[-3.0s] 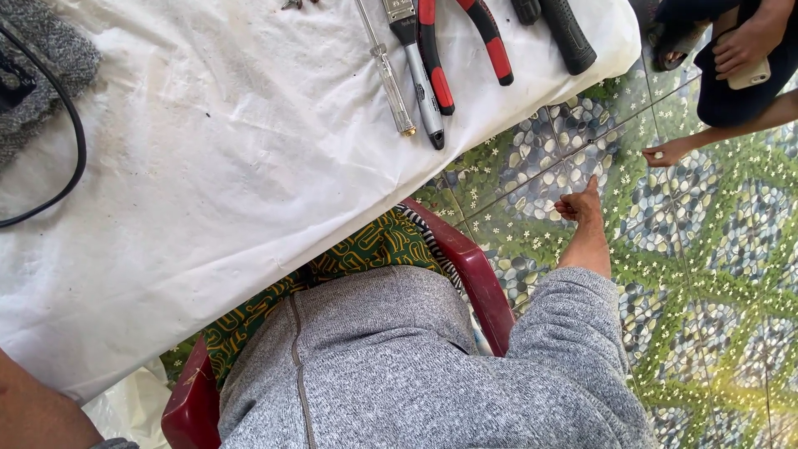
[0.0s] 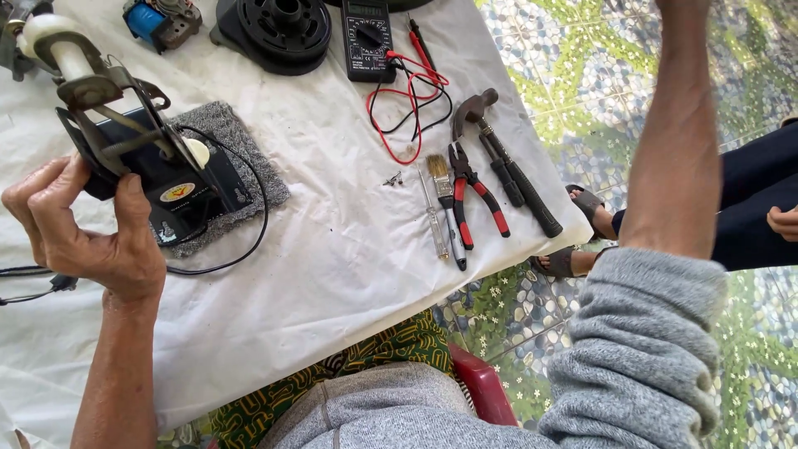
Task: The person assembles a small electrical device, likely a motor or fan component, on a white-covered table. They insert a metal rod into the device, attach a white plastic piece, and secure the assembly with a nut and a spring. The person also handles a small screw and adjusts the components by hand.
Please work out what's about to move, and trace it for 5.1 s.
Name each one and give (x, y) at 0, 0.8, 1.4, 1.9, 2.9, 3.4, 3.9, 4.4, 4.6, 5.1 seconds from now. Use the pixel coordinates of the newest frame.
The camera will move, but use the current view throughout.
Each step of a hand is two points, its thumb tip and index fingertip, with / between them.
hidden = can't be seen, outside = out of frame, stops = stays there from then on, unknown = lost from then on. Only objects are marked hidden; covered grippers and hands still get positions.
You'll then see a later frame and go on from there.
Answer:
black fan base with metal bracket and motor: (147, 156) (130, 168) stops
small metal nut: hidden hidden hidden (164, 119) (175, 127) (162, 136) hidden hidden hidden hidden
left hand: (134, 176)/(89, 164) (120, 187)/(79, 175) (109, 179)/(73, 164) (111, 179)/(77, 163) (114, 177)/(76, 162) (112, 180)/(76, 176) (109, 180)/(74, 169) stops
right hand: (528, 4)/(520, 8) outside (163, 126)/(159, 106) (157, 135)/(158, 95) (168, 140)/(175, 116) (176, 143)/(160, 122) (173, 127)/(169, 125) (153, 118)/(180, 112) (170, 142)/(179, 119) (163, 125)/(186, 130)

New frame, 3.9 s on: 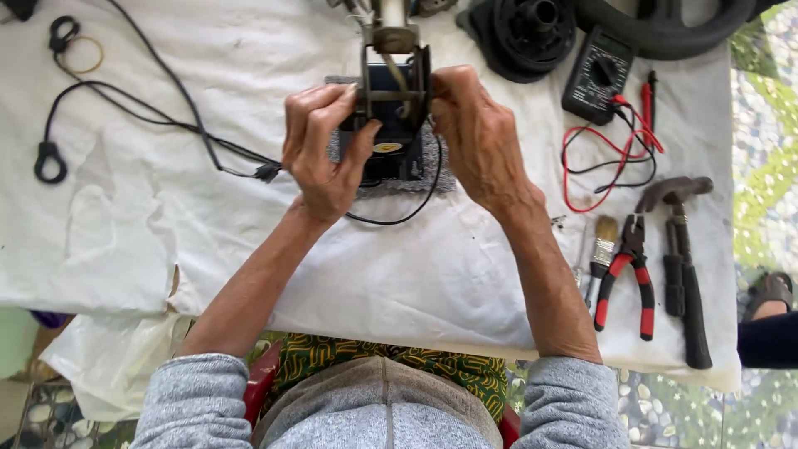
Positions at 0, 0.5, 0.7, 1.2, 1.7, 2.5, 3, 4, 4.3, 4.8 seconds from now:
black fan base with metal bracket and motor: (393, 112) (394, 114) (395, 115) (395, 115) (395, 113) (394, 115) (388, 132) (391, 127) (391, 126) (397, 116)
left hand: (373, 118)/(356, 98) (378, 118)/(361, 98) (376, 116)/(359, 95) (377, 118)/(359, 96) (377, 117)/(359, 97) (377, 118)/(361, 97) (384, 117)/(361, 116) unknown
right hand: (438, 96)/(434, 92) (442, 85)/(446, 83) (437, 109)/(446, 90) (446, 94)/(437, 99) (444, 92)/(441, 115) (440, 97)/(450, 101) (428, 201)/(433, 200) (460, 168)/(456, 166) (457, 170)/(456, 170) (441, 90)/(448, 95)

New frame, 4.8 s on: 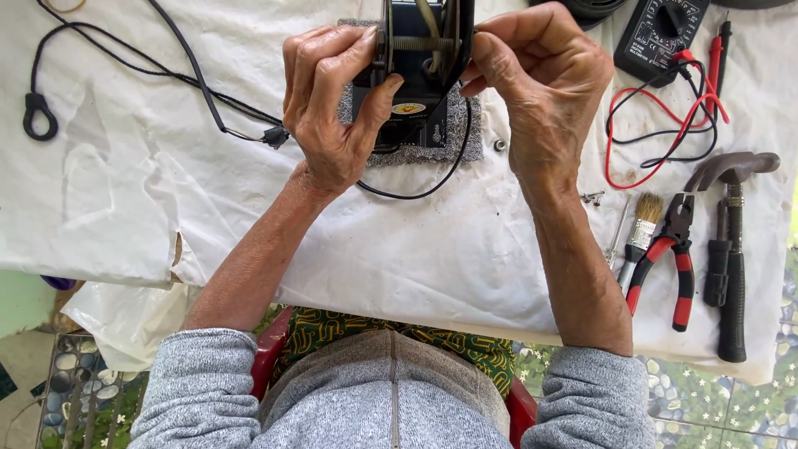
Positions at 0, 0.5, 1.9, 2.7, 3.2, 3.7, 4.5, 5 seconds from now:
left hand: (394, 73)/(376, 42) (391, 71)/(373, 42) (464, 118)/(372, 36) (457, 70)/(370, 32) (455, 74)/(372, 32) (456, 73)/(371, 33) (459, 74)/(369, 31) (458, 80)/(369, 32)
right hand: (474, 34)/(482, 42) (462, 56)/(478, 45) (458, 45)/(477, 43) (467, 45)/(466, 38) (447, 59)/(468, 47) (499, 148)/(499, 133) (455, 51)/(475, 35) (460, 40)/(468, 44)

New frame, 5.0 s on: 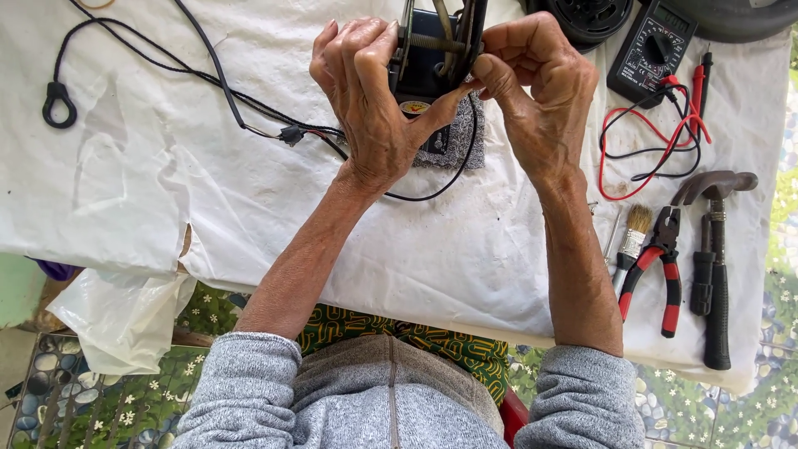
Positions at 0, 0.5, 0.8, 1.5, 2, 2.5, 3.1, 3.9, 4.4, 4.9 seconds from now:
right hand: (478, 50)/(484, 54) (494, 34)/(483, 77) (467, 67)/(485, 49) (484, 60)/(478, 61) (482, 51)/(483, 63) (483, 53)/(485, 67) (479, 48)/(484, 65) (483, 49)/(482, 71) (485, 39)/(480, 74) (472, 60)/(474, 65)

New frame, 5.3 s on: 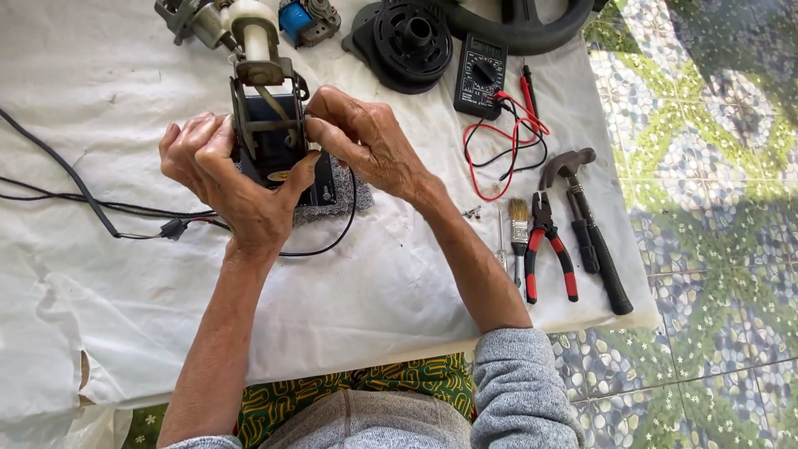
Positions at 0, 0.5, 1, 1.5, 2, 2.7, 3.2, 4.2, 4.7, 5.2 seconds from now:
black fan base with metal bracket and motor: (274, 143) (277, 144) (284, 145) (279, 143) (275, 150) (262, 151) (261, 154) (266, 151) stops
left hand: (317, 157)/(235, 131) (315, 158)/(239, 132) (319, 151)/(243, 124) (265, 171)/(238, 122) (173, 108)/(194, 129) (229, 129)/(229, 116) (227, 130)/(223, 133) (225, 128)/(226, 126) (201, 134)/(229, 118) (219, 157)/(220, 125)
right hand: (309, 122)/(326, 137) (307, 123)/(324, 142) (308, 114)/(327, 138) (311, 113)/(327, 134) (317, 110)/(327, 131) (308, 121)/(322, 121) (310, 115)/(332, 135) (304, 121)/(328, 125) (309, 128)/(320, 113) (306, 153)/(309, 78)

